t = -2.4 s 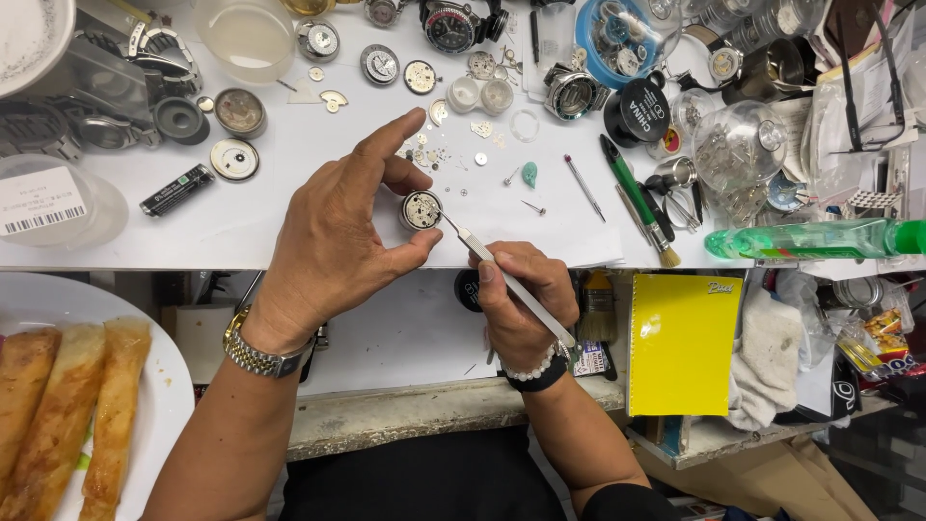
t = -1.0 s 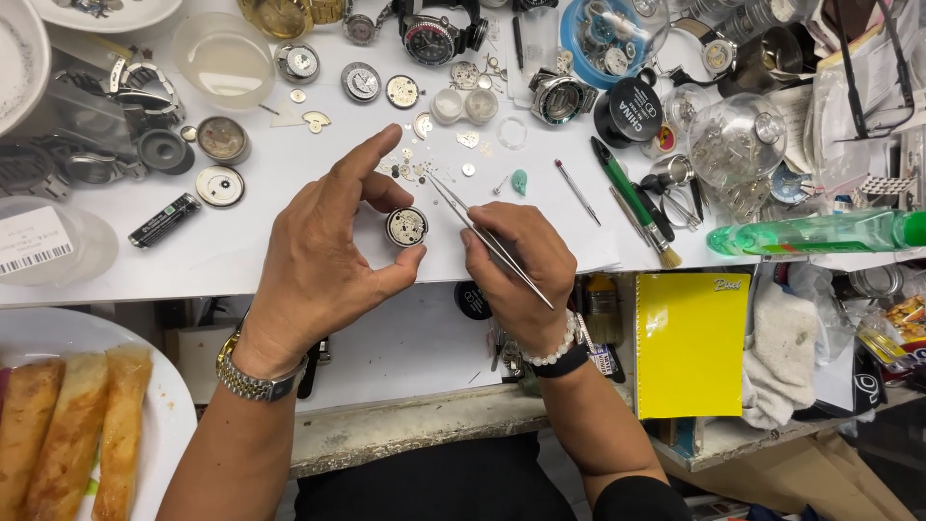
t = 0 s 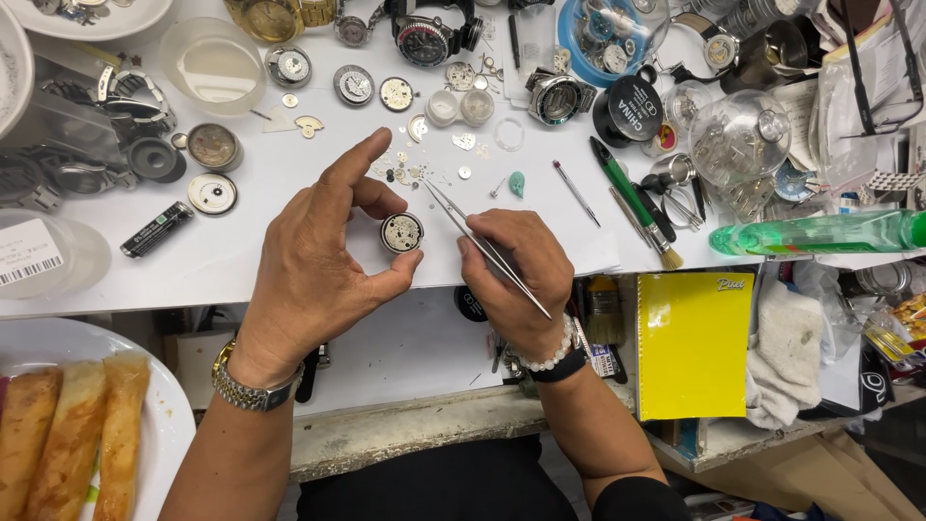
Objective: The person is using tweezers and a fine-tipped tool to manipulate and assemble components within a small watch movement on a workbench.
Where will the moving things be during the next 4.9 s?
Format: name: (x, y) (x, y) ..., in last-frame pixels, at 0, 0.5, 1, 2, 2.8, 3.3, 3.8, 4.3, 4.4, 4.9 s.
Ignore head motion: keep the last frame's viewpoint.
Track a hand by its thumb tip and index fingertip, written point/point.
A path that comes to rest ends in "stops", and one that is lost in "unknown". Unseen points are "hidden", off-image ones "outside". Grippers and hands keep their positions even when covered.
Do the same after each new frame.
metal tweezers: (489, 250) (491, 246) (490, 245) (494, 257) (494, 258) (498, 261) (490, 302) stops
left hand: (413, 252)/(380, 140) (412, 252)/(380, 140) (420, 260)/(353, 124) (391, 237)/(311, 107) (415, 257)/(366, 129) (413, 260)/(372, 135) stops
right hand: (464, 236)/(470, 223) (469, 234)/(478, 218) (466, 234)/(475, 218) (474, 248)/(477, 229) (474, 250)/(480, 233) (478, 251)/(484, 236) (470, 298)/(475, 288) stops

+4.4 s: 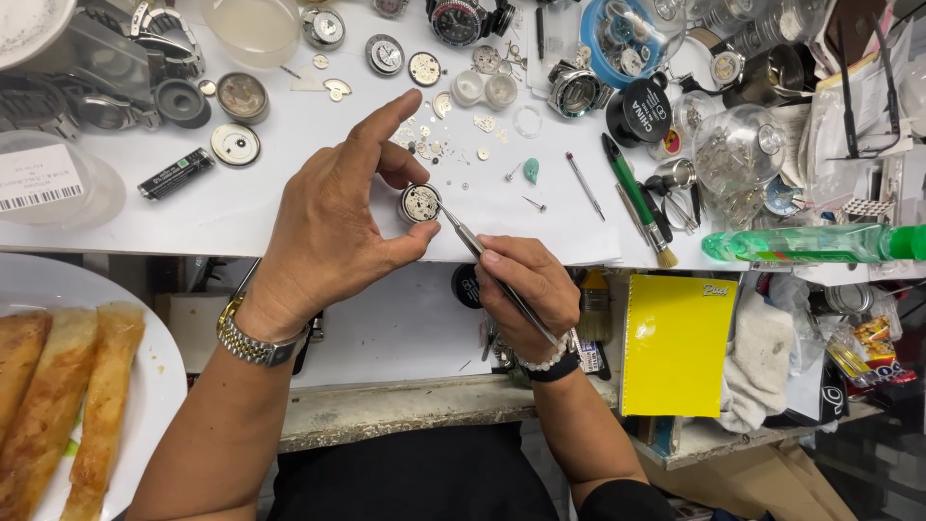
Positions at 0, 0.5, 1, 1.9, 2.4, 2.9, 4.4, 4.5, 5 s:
metal tweezers: (499, 276) (500, 274) (505, 271) (518, 271) (519, 270) (505, 276) stops
right hand: (480, 268)/(485, 258) (479, 270)/(488, 258) (482, 263)/(493, 247) (500, 262)/(511, 249) (499, 258)/(508, 248) (486, 271)/(493, 261) (485, 268)/(497, 256) (486, 266)/(497, 251) (489, 266)/(500, 249)

